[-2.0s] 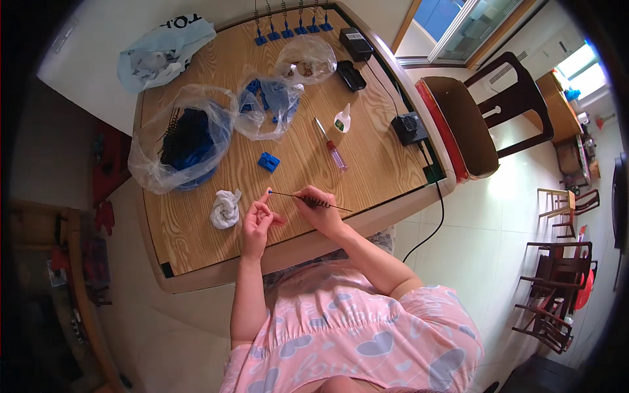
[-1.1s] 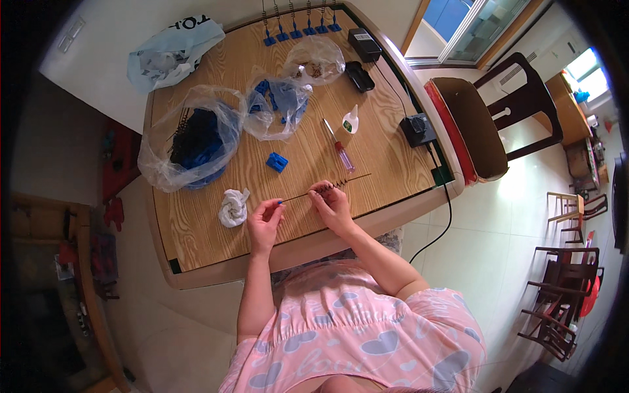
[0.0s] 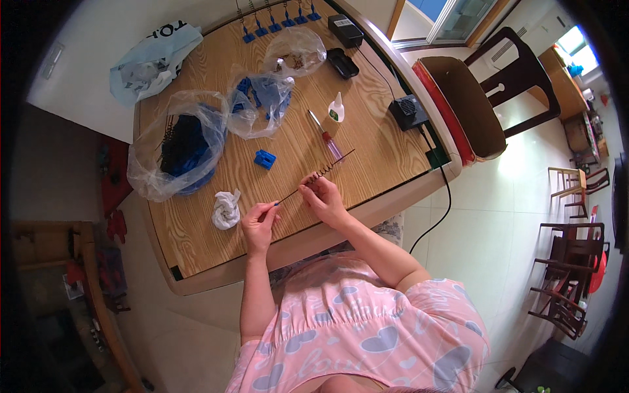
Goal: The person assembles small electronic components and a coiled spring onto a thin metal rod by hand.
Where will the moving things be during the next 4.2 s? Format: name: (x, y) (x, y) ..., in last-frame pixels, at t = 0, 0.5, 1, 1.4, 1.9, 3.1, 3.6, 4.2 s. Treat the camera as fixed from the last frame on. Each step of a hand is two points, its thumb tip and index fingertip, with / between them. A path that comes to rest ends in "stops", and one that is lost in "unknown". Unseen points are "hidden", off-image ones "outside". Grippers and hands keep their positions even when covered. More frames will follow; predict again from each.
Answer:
thin black coiled rod with blue tip: (316, 177) (315, 175) (318, 175) (316, 187) (304, 197) stops
left hand: (275, 207)/(276, 203) (276, 208)/(276, 203) (271, 206)/(268, 195) (263, 203)/(246, 185) (262, 204)/(246, 185) (260, 203)/(257, 191) stops
right hand: (300, 187)/(301, 187) (300, 186)/(301, 186) (303, 183)/(303, 184) (298, 189)/(297, 186) (294, 198)/(290, 193) stops

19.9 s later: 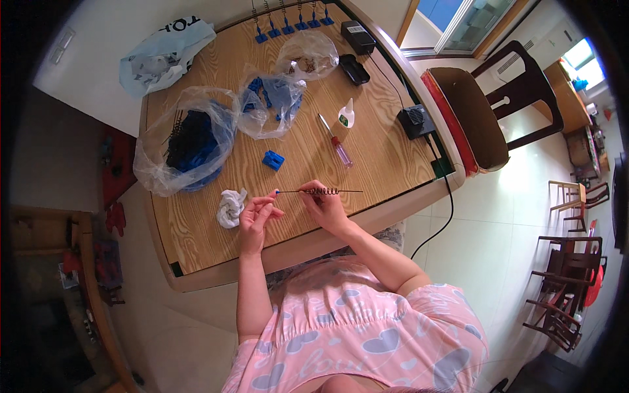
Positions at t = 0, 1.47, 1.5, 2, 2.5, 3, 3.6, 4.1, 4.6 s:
thin black coiled rod with blue tip: (320, 191) (324, 183) (324, 183) (323, 180) (323, 177) (324, 177) (327, 178) (322, 182) (318, 169)
left hand: (268, 205)/(271, 199) (280, 208)/(279, 204) (280, 208)/(279, 204) (279, 207)/(279, 205) (283, 209)/(281, 203) (282, 208)/(282, 206) (278, 205)/(271, 188) (279, 205)/(271, 186) (285, 205)/(280, 188)
right hand: (302, 195)/(301, 193) (307, 192)/(305, 193) (307, 192)/(305, 193) (307, 190)/(304, 191) (308, 189)/(304, 190) (308, 188)/(305, 189) (310, 187)/(306, 184) (304, 188)/(303, 186) (306, 179)/(305, 181)

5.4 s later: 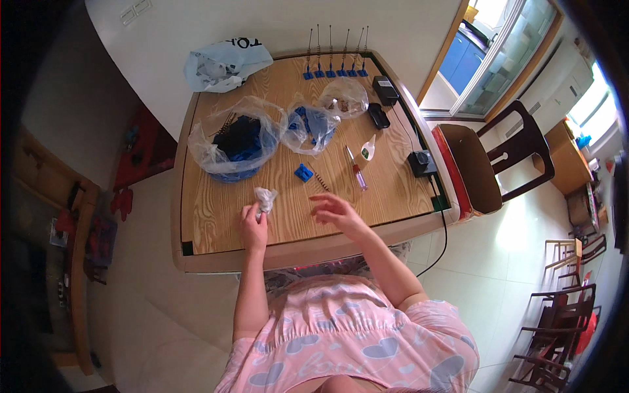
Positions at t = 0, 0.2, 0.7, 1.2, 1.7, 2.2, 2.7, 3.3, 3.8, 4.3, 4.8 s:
crumpled white tissue: (263, 201) (278, 211) (298, 202) (330, 224) (288, 206) (298, 232) (296, 228) (300, 231) (328, 244) (338, 256) (301, 239)
left hand: (263, 209)/(259, 200) (275, 219)/(272, 213) (294, 210)/(290, 207) (322, 235)/(324, 226) (284, 214)/(281, 211) (293, 230)/(295, 230) (295, 233)/(289, 234) (302, 242)/(299, 239) (314, 249)/(316, 244) (322, 257)/(324, 242) (289, 240)/(291, 234)
right hand: (321, 212)/(315, 198) (312, 219)/(305, 200) (305, 244)/(294, 213) (304, 243)/(295, 207) (310, 251)/(297, 215) (309, 235)/(299, 219) (292, 257)/(298, 253) (295, 257)/(293, 238) (334, 252)/(327, 234) (343, 263)/(335, 251) (312, 248)/(304, 227)

